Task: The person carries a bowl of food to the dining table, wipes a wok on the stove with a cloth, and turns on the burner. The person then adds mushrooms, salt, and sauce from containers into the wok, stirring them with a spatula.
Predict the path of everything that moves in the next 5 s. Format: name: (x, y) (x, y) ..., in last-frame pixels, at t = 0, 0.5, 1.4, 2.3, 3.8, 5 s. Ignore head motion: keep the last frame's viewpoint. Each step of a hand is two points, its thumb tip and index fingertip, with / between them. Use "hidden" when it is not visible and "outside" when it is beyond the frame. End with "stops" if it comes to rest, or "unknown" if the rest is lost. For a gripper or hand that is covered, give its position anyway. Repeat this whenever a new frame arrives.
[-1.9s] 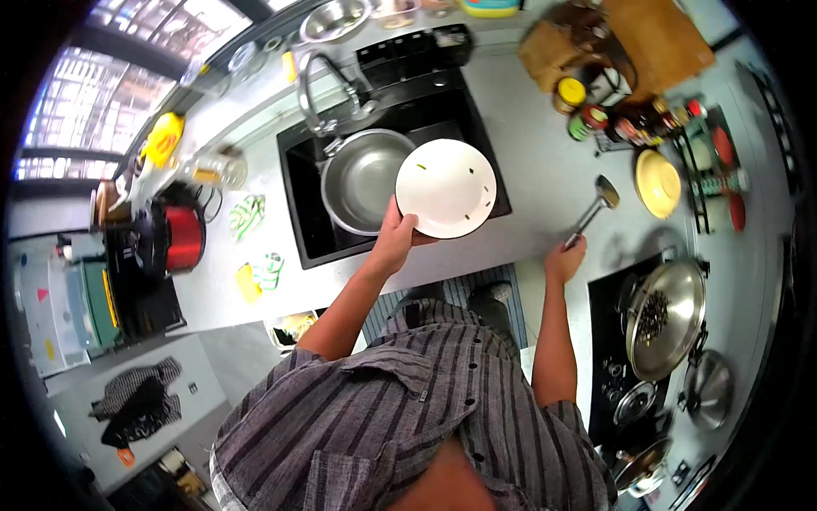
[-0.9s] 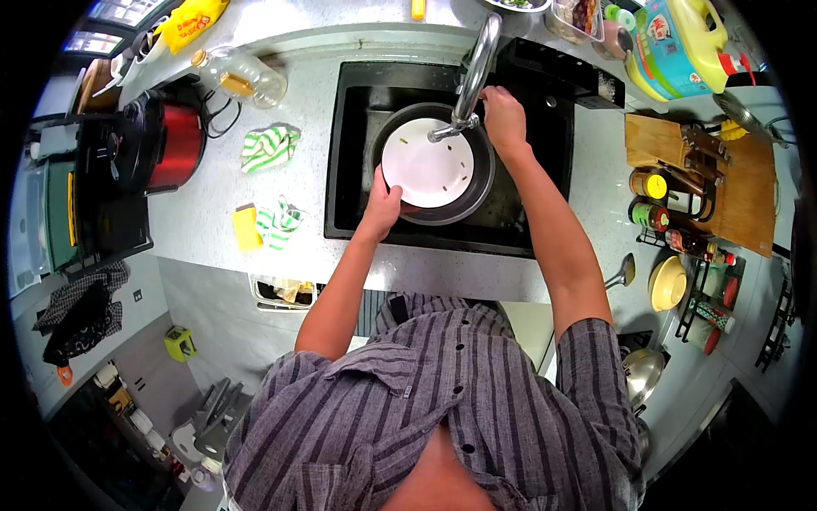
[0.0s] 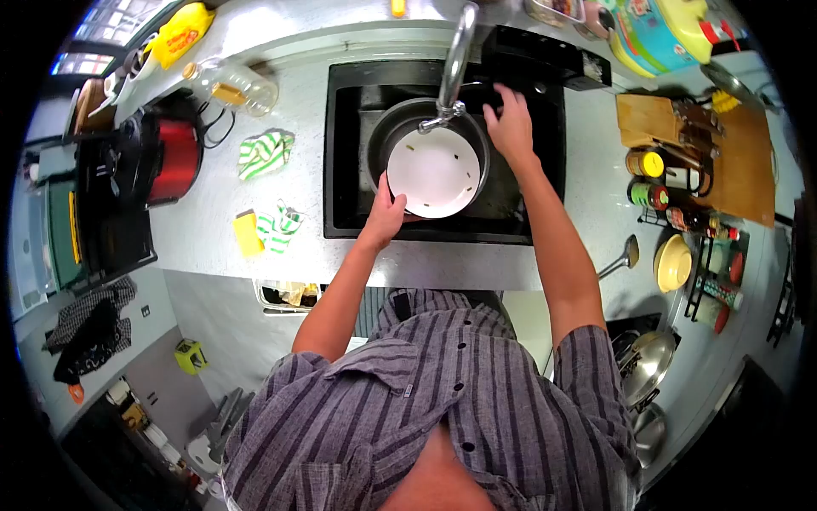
white bowl: (433, 172) (520, 211) (672, 369) (677, 376) (416, 178) (458, 190)
left hand: (404, 198)/(399, 169) (477, 221)/(484, 188) (667, 353)/(683, 340) (666, 366)/(680, 352) (400, 208)/(389, 184) (428, 210)/(425, 180)
right hand: (490, 104)/(497, 89) (557, 223)/(558, 206) (600, 415)/(602, 409) (586, 415)/(586, 411) (484, 108)/(487, 84) (530, 202)/(537, 188)

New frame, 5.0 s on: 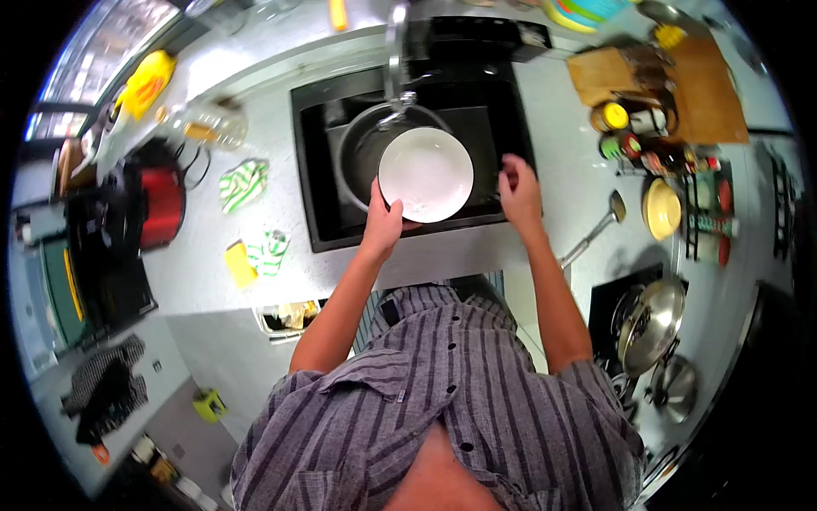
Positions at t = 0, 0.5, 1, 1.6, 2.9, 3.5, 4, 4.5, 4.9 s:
white bowl: (425, 175) (636, 259) (670, 313) (681, 279) (574, 199) stops
left hand: (401, 202)/(393, 175) (628, 272)/(633, 248) (673, 312)/(687, 298) (676, 290)/(684, 268) (564, 209)/(559, 190) (551, 311)/(561, 310) (527, 330)/(537, 329) (544, 336)/(555, 337) (606, 294)/(613, 292)
right hand: (500, 174)/(504, 159) (553, 327)/(555, 320) (570, 367)/(571, 360) (567, 361)/(565, 358) (600, 355)/(603, 371) (605, 356)/(604, 370) (605, 356)/(602, 368) (607, 359)/(604, 372) (601, 375)/(602, 382)

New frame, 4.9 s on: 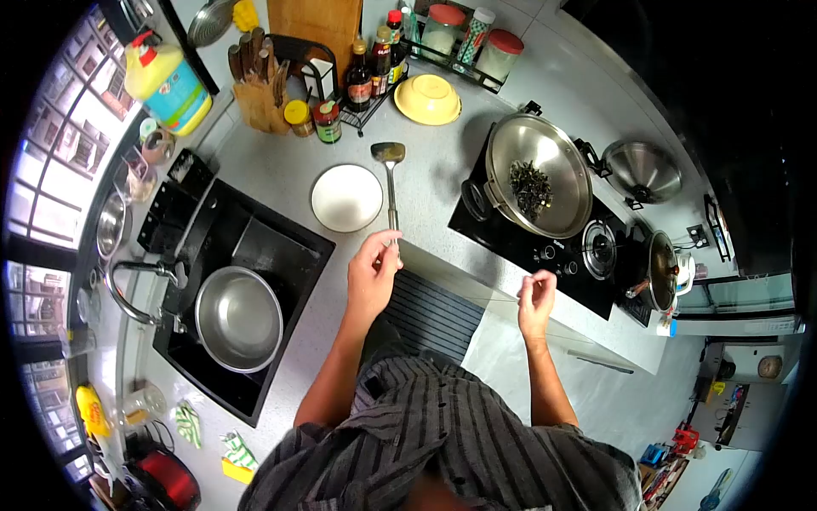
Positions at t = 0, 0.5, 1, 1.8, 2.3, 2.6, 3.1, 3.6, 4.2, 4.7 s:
metal spatula: (391, 194) (391, 194) (391, 194) (493, 158) (556, 222) (555, 197) (556, 197) (579, 235) (551, 194) (561, 195)
left hand: (392, 249)/(399, 238) (353, 208)/(362, 203) (331, 233)/(326, 228) (331, 225)/(329, 222) (356, 201)/(360, 194) (376, 193)/(371, 179) (323, 211)/(299, 209) (328, 217)/(321, 206) stops
right hand: (526, 278)/(535, 280) (434, 263)/(434, 256) (383, 225)/(401, 211) (529, 203)/(533, 198) (583, 244)/(584, 248) (582, 220)/(583, 221) (584, 220)/(586, 219) (607, 253)/(608, 253) (577, 209)/(579, 208) (586, 216)/(588, 219)

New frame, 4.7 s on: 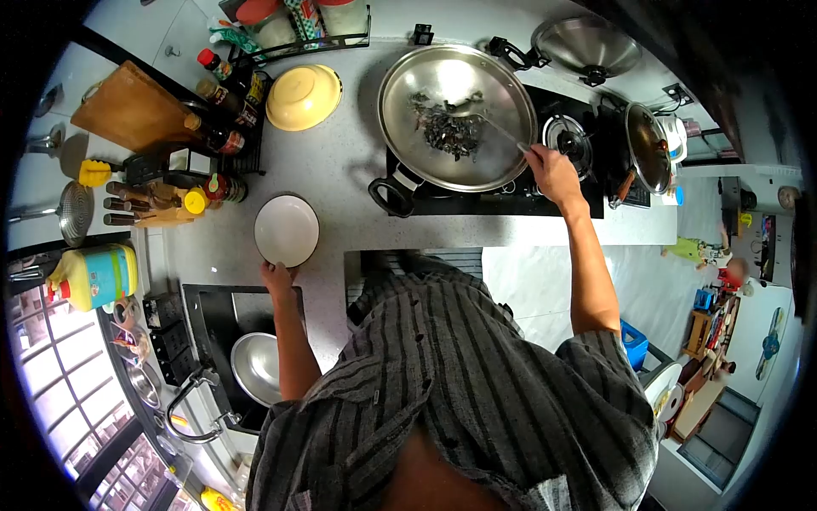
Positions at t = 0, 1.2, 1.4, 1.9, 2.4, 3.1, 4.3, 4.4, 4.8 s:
metal spatula: (493, 125) (501, 151) (491, 143) (325, 213) (305, 218) (279, 221) (307, 216) stops
left hand: (280, 261)/(270, 253) (279, 260)/(271, 252) (281, 256)/(271, 248) (277, 255)/(266, 248) (267, 254)/(257, 248) (253, 264)/(245, 261) unknown
right hand: (527, 152)/(532, 149) (535, 183)/(538, 180) (523, 174)/(527, 171) (376, 237)/(378, 222) (345, 231)/(346, 217) (289, 229)/(277, 200) (363, 227)/(358, 215) stops

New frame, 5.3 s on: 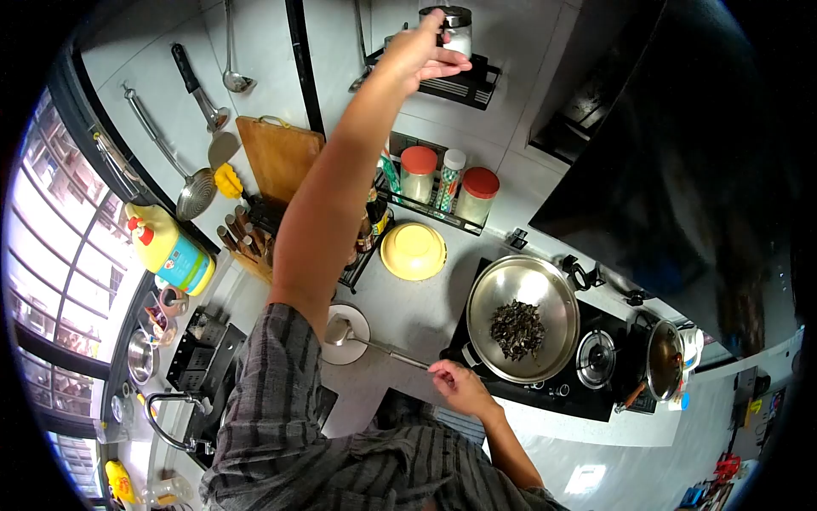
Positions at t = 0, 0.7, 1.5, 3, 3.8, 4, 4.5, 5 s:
glass salt jar with metal lid: (447, 34) (439, 347) (494, 362) (486, 355) (471, 353) (474, 350) (487, 343) (475, 329)
small seasoning spoon: (455, 129) (451, 326) (514, 366) (510, 351) (550, 326) (566, 320) (517, 332) (499, 304)
left hand: (439, 14)/(446, 43) (408, 366)/(406, 383) (477, 388)/(475, 393) (465, 381)/(464, 389) (455, 377)/(449, 387) (456, 373)/(450, 384) (462, 368)/(459, 380) (457, 357)/(456, 362)
right hand: (437, 381)/(434, 370) (474, 336)/(480, 306) (530, 359)/(527, 358) (526, 348)/(523, 344) (574, 327)/(566, 326) (579, 324)/(579, 321) (523, 328)/(521, 323) (509, 318)/(517, 289)

